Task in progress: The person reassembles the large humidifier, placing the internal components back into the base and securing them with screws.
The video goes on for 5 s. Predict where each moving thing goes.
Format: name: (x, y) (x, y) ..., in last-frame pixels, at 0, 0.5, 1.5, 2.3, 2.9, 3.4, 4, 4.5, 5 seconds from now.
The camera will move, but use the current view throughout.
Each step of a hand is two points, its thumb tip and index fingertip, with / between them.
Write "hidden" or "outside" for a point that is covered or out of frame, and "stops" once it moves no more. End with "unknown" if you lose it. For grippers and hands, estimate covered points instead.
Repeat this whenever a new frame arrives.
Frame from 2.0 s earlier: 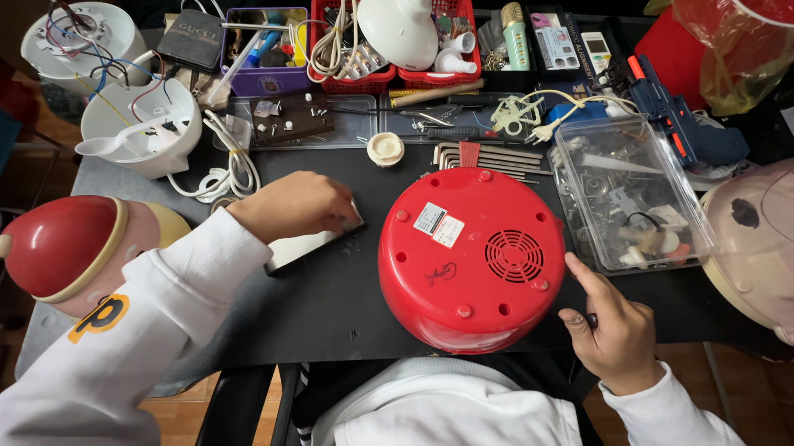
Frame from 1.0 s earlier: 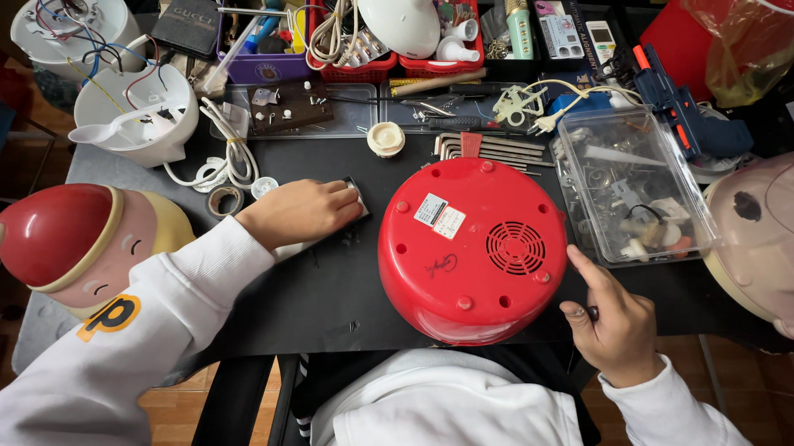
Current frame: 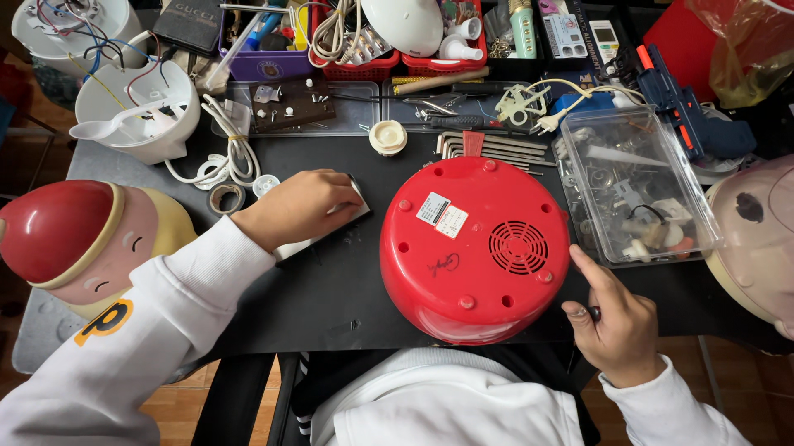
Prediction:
red round humidifier base: (474, 248) (474, 248) (474, 248) (471, 250) (489, 246) (494, 230) (516, 238) (523, 238) (529, 240)
red and black screwdriver: (594, 312) (596, 314) hidden hidden hidden (699, 314) (633, 346) (546, 318) (551, 317)
left hand: (358, 209)/(357, 211) (388, 184)/(391, 180) (408, 159)/(409, 173) (424, 183)/(424, 182) (437, 244)/(404, 182) (441, 260)/(391, 183) (467, 295)/(416, 192) (478, 292)/(423, 192) (486, 295)/(429, 192)
right hand: (569, 304)/(580, 251) (567, 306)/(588, 252) (508, 336)/(536, 283) (509, 333)/(534, 296) (570, 279)/(570, 275) (689, 324)/(701, 350) (698, 324)/(688, 337) (555, 332)/(602, 381) (549, 333)/(603, 386)

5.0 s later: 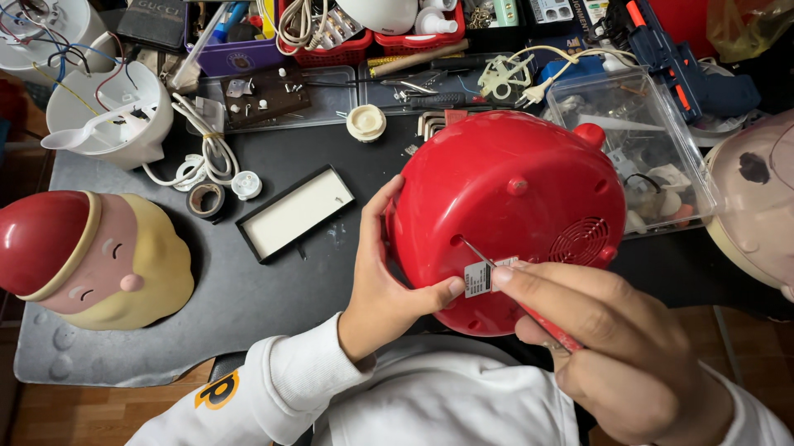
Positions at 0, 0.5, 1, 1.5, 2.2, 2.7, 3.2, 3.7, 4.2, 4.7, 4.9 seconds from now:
red round humidifier base: (509, 223) (509, 220) (507, 220) (506, 220) (500, 161) (496, 162) stops
red and black screwdriver: (527, 305) (514, 285) (517, 283) (508, 280) (474, 230) (470, 245) (463, 246) stops
left hand: (462, 284)/(402, 180) (463, 279)/(403, 179) (459, 277)/(400, 179) (454, 275)/(398, 177) (443, 222)/(387, 137) (443, 229)/(384, 143) (440, 230)/(381, 146) stops
right hand: (524, 321)/(582, 374) (496, 310)/(525, 307) (530, 332)/(541, 318) (529, 329)/(531, 314) (494, 262)/(500, 261) (487, 296)/(486, 286) (477, 297)/(475, 285) (472, 295)/(473, 280) (492, 285)/(478, 274) (487, 292)/(467, 278) (492, 292)/(474, 282)

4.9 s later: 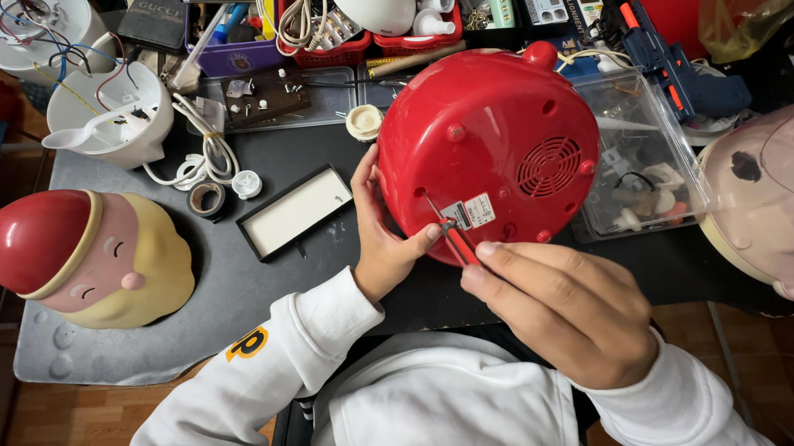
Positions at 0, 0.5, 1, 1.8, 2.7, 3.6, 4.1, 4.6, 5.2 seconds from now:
right hand: (487, 284)/(471, 273) (473, 294)/(458, 281) (482, 294)/(463, 274) (448, 289)/(484, 282) (470, 288)/(459, 280) (453, 277)/(478, 280) (455, 280)/(482, 274) (471, 266)/(483, 266) (466, 270)/(475, 266)

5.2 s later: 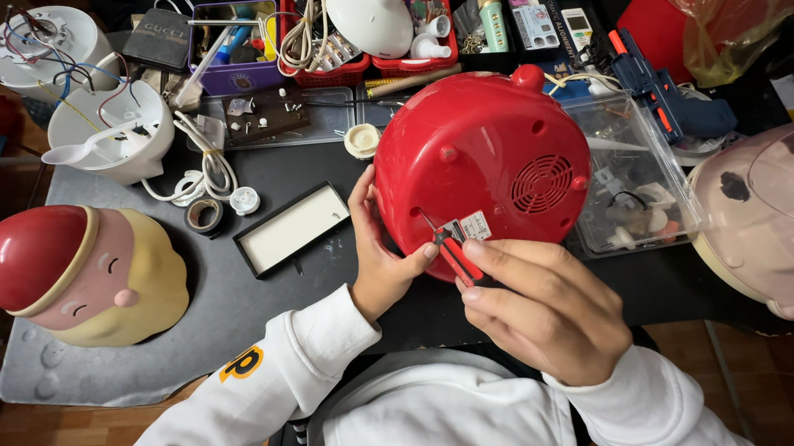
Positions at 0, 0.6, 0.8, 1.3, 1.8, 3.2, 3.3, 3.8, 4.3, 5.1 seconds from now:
right hand: (463, 290)/(472, 286) (452, 295)/(457, 297) (443, 300)/(449, 302) (457, 292)/(451, 295) (460, 298)/(455, 303) (448, 290)/(449, 292) (436, 289)/(446, 289) (447, 287)/(458, 286) (462, 284)/(459, 281) (442, 281)/(453, 283)

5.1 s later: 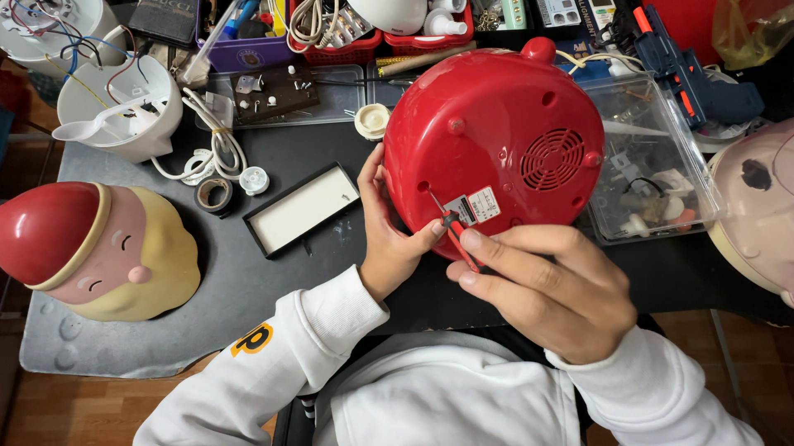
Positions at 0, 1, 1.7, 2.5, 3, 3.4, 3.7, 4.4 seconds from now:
red and black screwdriver: (458, 233) (459, 228) (464, 229) (464, 233) (468, 235) (466, 235) (466, 227) (473, 238)
right hand: (453, 263)/(465, 264) (478, 252)/(480, 254) (458, 256)/(484, 243) (457, 274)/(482, 262) (461, 262)/(484, 261) (456, 276)/(483, 267) (475, 254)/(485, 257) (470, 270)/(503, 249)

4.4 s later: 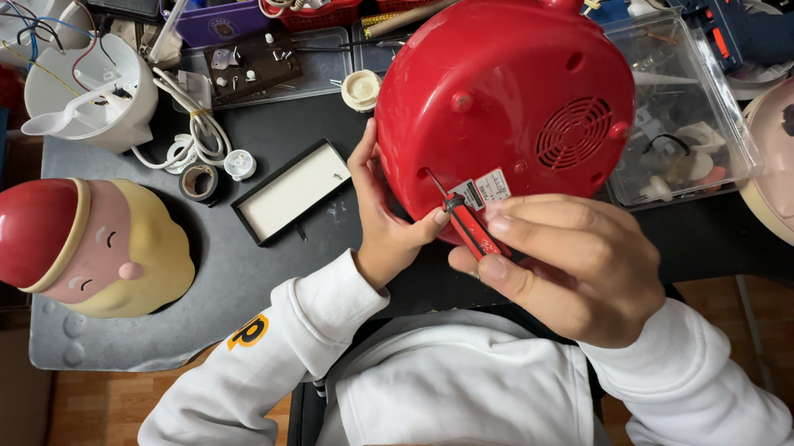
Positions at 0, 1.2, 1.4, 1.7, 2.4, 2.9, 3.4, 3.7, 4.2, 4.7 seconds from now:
right hand: (466, 257)/(499, 234) (447, 249)/(500, 255) (464, 254)/(479, 259) (453, 251)/(490, 254) (448, 246)/(503, 263) (466, 232)/(498, 245) (444, 268)/(497, 262) (468, 251)/(511, 259) (461, 244)/(494, 255) (456, 237)/(489, 247)

